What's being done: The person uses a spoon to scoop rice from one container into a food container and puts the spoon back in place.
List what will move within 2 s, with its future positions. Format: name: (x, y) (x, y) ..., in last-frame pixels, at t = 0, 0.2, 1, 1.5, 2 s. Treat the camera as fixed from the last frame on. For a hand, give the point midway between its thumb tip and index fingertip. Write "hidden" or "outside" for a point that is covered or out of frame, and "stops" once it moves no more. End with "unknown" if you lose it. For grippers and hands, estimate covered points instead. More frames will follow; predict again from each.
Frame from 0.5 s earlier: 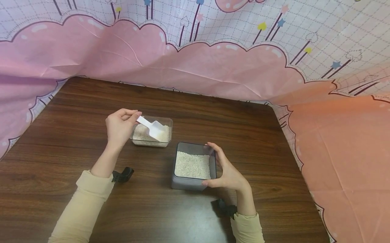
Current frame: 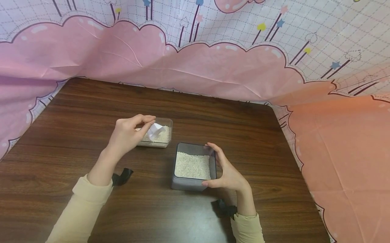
white plastic scoop: (155, 130) (158, 130) (185, 152) (186, 157) (185, 159)
left hand: (157, 122) (155, 119) (166, 132) (178, 144) (179, 147)

